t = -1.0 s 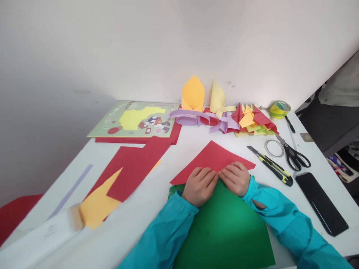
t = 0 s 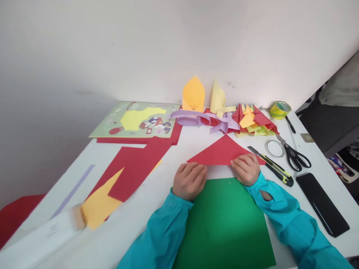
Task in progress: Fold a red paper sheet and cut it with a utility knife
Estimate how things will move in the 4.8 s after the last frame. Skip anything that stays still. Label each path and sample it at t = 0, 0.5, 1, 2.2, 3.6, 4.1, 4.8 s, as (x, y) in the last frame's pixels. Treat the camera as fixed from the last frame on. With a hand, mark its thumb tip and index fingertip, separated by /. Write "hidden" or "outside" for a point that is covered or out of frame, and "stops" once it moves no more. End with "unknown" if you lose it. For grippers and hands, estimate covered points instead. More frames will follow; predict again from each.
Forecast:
folded red paper triangle: (225, 152) (214, 158) (214, 160) (214, 159) (219, 157) (223, 155) (226, 153)
left hand: (207, 171)/(210, 171) (216, 177)/(220, 176) (217, 177)/(221, 176) (217, 176)/(221, 175) (204, 169)/(209, 169) (195, 165)/(203, 161) (187, 161)/(187, 161)
right hand: (234, 166)/(229, 165) (222, 177)/(218, 175) (222, 177)/(219, 176) (223, 175)/(220, 175) (229, 168)/(227, 169) (232, 166)/(229, 166) (238, 162)/(234, 161)

